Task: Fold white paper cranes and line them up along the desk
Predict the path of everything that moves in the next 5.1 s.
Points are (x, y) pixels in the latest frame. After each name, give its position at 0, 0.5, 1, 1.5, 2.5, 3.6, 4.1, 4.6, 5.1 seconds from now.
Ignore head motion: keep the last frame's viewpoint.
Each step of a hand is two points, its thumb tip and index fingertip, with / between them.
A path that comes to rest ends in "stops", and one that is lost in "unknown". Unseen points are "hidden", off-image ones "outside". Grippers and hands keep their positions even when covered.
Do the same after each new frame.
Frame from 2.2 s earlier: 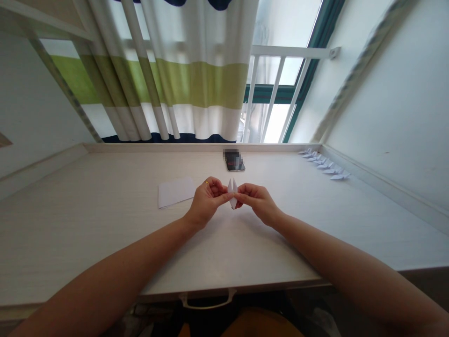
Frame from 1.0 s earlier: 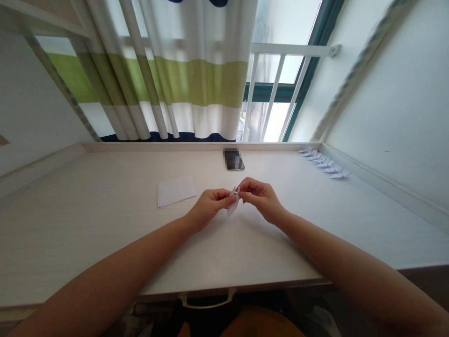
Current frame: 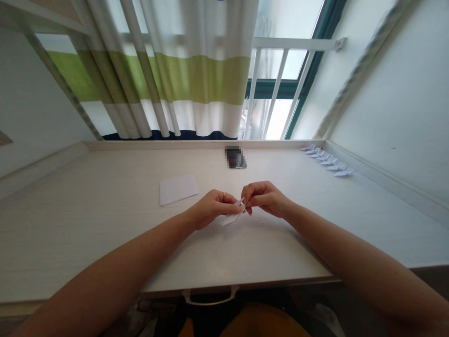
white paper crane: (236, 212) (235, 202) (236, 201) (237, 208) (238, 200) (236, 203) stops
left hand: (244, 209)/(243, 212) (243, 198)/(238, 202) (243, 198)/(240, 203) (244, 201)/(240, 208) (243, 200)/(243, 202) (242, 192)/(244, 196) (241, 193)/(241, 193) stops
right hand: (248, 205)/(248, 201) (239, 196)/(242, 195) (239, 196)/(241, 194) (240, 197)/(242, 199) (244, 195)/(241, 188) (246, 193)/(242, 197) (241, 191)/(244, 197) (240, 190)/(239, 190) (240, 190)/(240, 192)

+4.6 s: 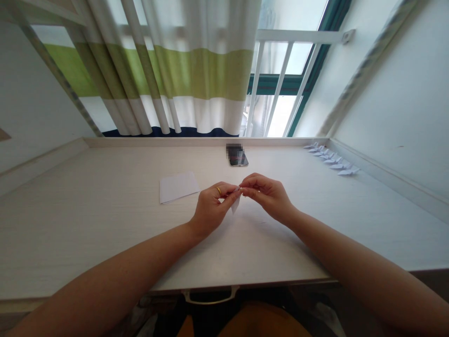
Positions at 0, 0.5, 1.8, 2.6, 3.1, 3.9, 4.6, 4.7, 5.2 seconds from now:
right hand: (242, 190)/(241, 190) (242, 190)/(242, 192) (245, 194)/(244, 199) (246, 195)/(248, 200) (245, 191)/(246, 198) (247, 189)/(243, 189) (243, 190)/(245, 197) stops

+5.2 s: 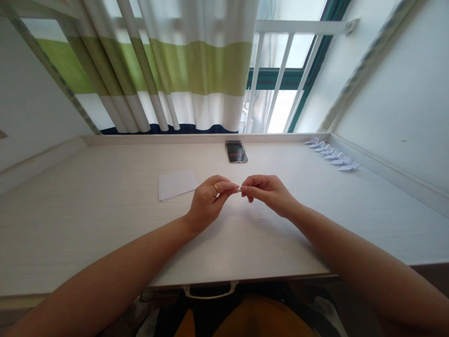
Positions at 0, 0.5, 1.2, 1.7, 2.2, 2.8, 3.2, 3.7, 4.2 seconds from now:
white paper crane: (237, 190) (232, 199) (236, 199) (234, 202) (234, 200) (234, 197) stops
right hand: (242, 188)/(242, 193) (243, 191)/(245, 190) (244, 191)/(245, 190) (243, 191)/(246, 190) (247, 191)/(242, 191) (246, 193)/(237, 193) (246, 192)/(237, 193) (242, 188)/(239, 184) (238, 185)/(238, 189)

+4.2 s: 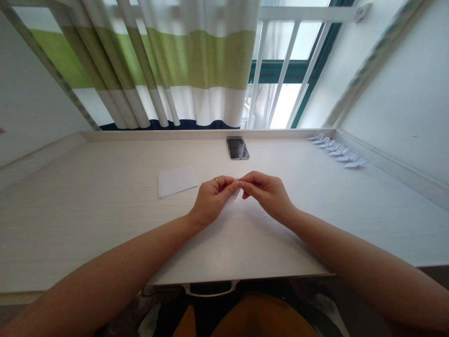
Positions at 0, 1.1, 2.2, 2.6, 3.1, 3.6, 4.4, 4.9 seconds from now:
white paper crane: (234, 194) (240, 190) (238, 192) (241, 187) (242, 184) (243, 185) (239, 185) (240, 190)
left hand: (240, 183)/(239, 185) (243, 193)/(234, 177) (243, 194)/(234, 178) (244, 190)/(238, 183) (244, 188)/(238, 184) (243, 189)/(238, 185) (240, 182)/(237, 191) (241, 189)/(235, 198)
right hand: (239, 183)/(239, 186) (247, 183)/(251, 189) (240, 189)/(243, 189) (246, 183)/(253, 196) (246, 181)/(254, 197) (247, 183)/(255, 198) (252, 178)/(246, 188) (241, 186)/(244, 201)

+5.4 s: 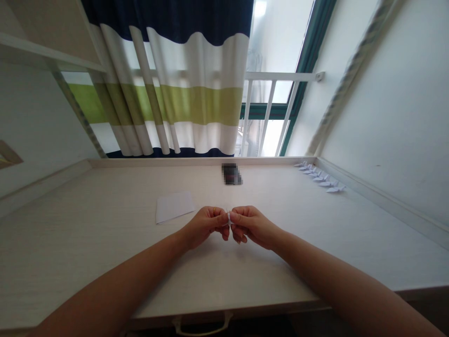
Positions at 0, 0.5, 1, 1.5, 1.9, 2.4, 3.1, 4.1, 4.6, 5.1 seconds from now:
left hand: (230, 215)/(227, 226) (227, 211)/(224, 222) (227, 211)/(223, 222) (225, 209)/(223, 219) (225, 211)/(221, 220) (226, 211)/(221, 219) (224, 210)/(220, 218) (230, 210)/(227, 222) (227, 204)/(228, 219) (222, 204)/(224, 221)
right hand: (229, 213)/(237, 227) (232, 208)/(242, 223) (236, 207)/(243, 225) (238, 204)/(247, 220) (241, 201)/(251, 222) (245, 197)/(256, 224) (246, 195)/(252, 219) (232, 208)/(237, 223) (235, 206)/(245, 222) (236, 205)/(246, 221)

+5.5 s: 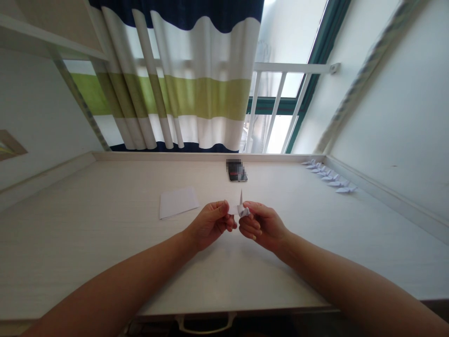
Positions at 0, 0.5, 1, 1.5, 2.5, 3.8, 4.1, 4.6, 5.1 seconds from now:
white paper crane: (241, 210) (243, 209) (253, 201) (243, 210) (238, 220) (225, 211) (232, 207) (234, 208) (246, 195)
left hand: (229, 200)/(227, 215) (229, 201)/(226, 211) (217, 192)/(215, 205) (227, 205)/(225, 211) (236, 212)/(235, 210) (231, 205)/(226, 203) (233, 207)/(228, 204) (237, 211)/(231, 201) (232, 199)/(226, 194)
right hand: (245, 202)/(254, 217) (246, 202)/(256, 217) (255, 198)/(264, 212) (246, 204)/(256, 218) (239, 207)/(247, 221) (249, 196)/(252, 207) (237, 212)/(243, 204) (238, 207)/(243, 212) (255, 193)/(256, 196)

